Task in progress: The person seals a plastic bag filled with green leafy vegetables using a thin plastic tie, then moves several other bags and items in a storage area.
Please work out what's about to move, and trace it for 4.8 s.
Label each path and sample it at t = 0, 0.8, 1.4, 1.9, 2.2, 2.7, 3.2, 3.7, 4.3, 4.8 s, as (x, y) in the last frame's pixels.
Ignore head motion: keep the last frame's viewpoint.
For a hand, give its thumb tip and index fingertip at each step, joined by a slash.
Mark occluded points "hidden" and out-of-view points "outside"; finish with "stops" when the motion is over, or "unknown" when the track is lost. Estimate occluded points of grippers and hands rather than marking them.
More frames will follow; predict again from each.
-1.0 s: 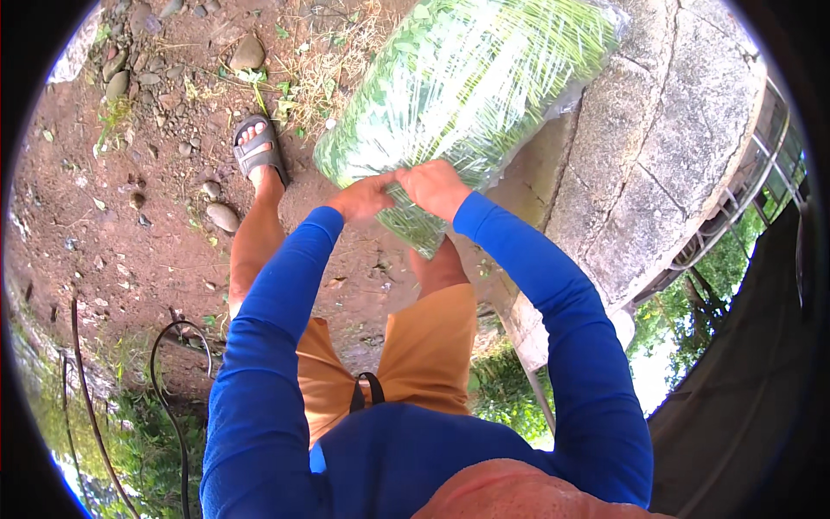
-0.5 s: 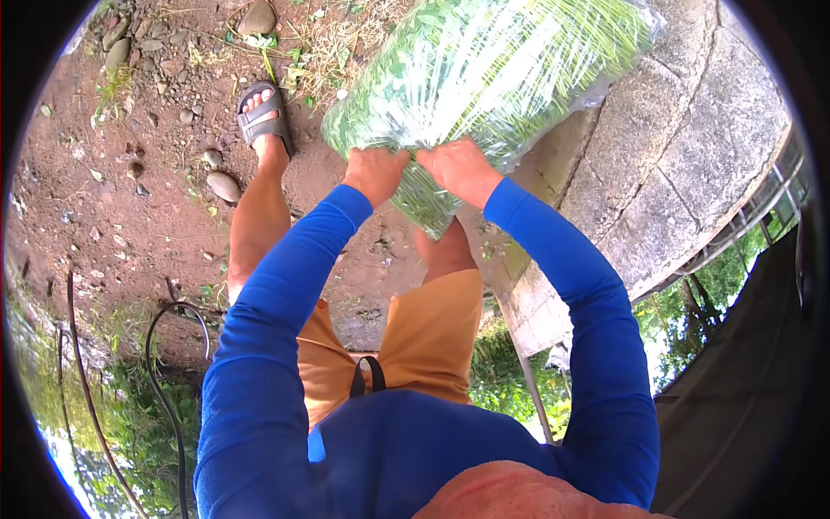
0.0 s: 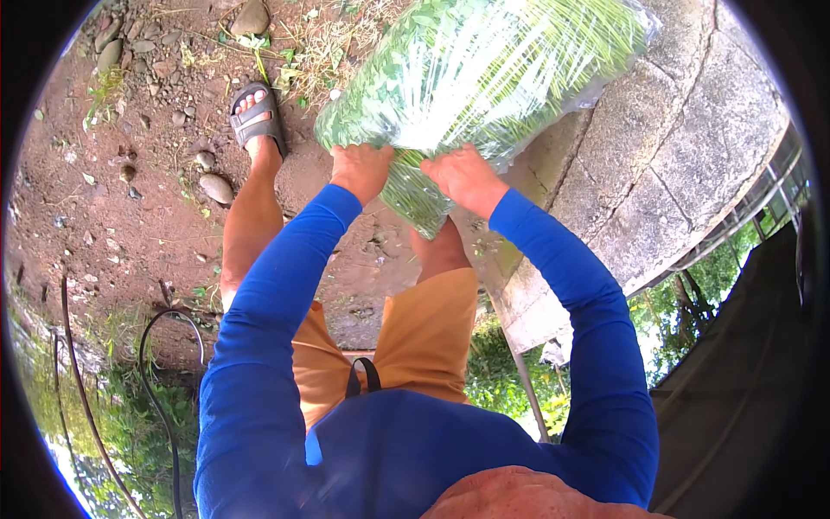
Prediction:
clear plastic bag of leafy green vegetables: (469, 84) (478, 86) (480, 76) (495, 84) (494, 86) (504, 86) (492, 83) (487, 94) (471, 93) (481, 95)
left hand: (375, 166)/(380, 158) (415, 166)/(409, 150) (436, 139)/(436, 120) (466, 71)/(471, 65) (474, 70)/(459, 55) (506, 33)/(512, 12) (523, 12)/outside (527, 10)/(555, 0) outside (526, 2)/outside
right hand: (438, 176)/(440, 177) (496, 58)/(482, 38) (495, 60)/(491, 57) (493, 55)/(492, 58) (505, 57)/(496, 54) (568, 20)/(561, 4) outside (567, 2)/(571, 8) outside (582, 23)/(576, 18)

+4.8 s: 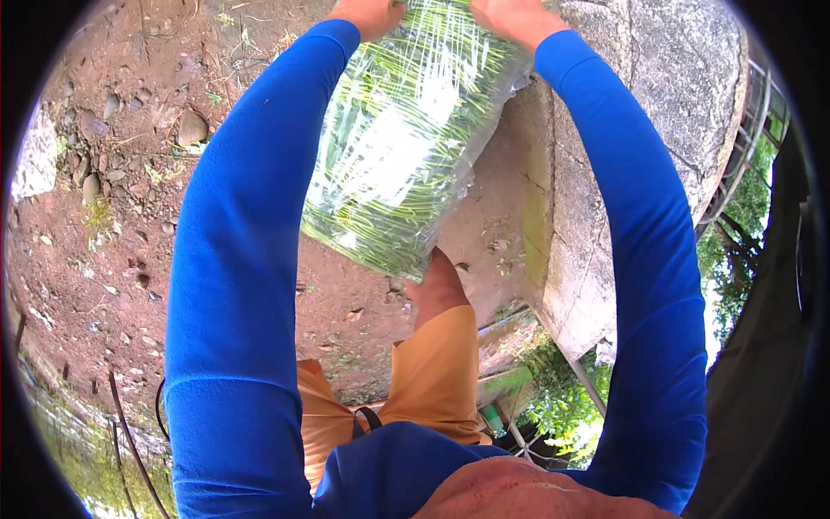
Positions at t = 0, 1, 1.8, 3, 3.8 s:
left hand: (407, 6)/outside (268, 252)/(255, 239) (260, 273)/(256, 260) (150, 284)/(146, 265) (219, 341)/(204, 316)
right hand: outside (478, 180)/(498, 173) (461, 292)/(463, 280) (476, 317)/(473, 310) (486, 315)/(482, 307)

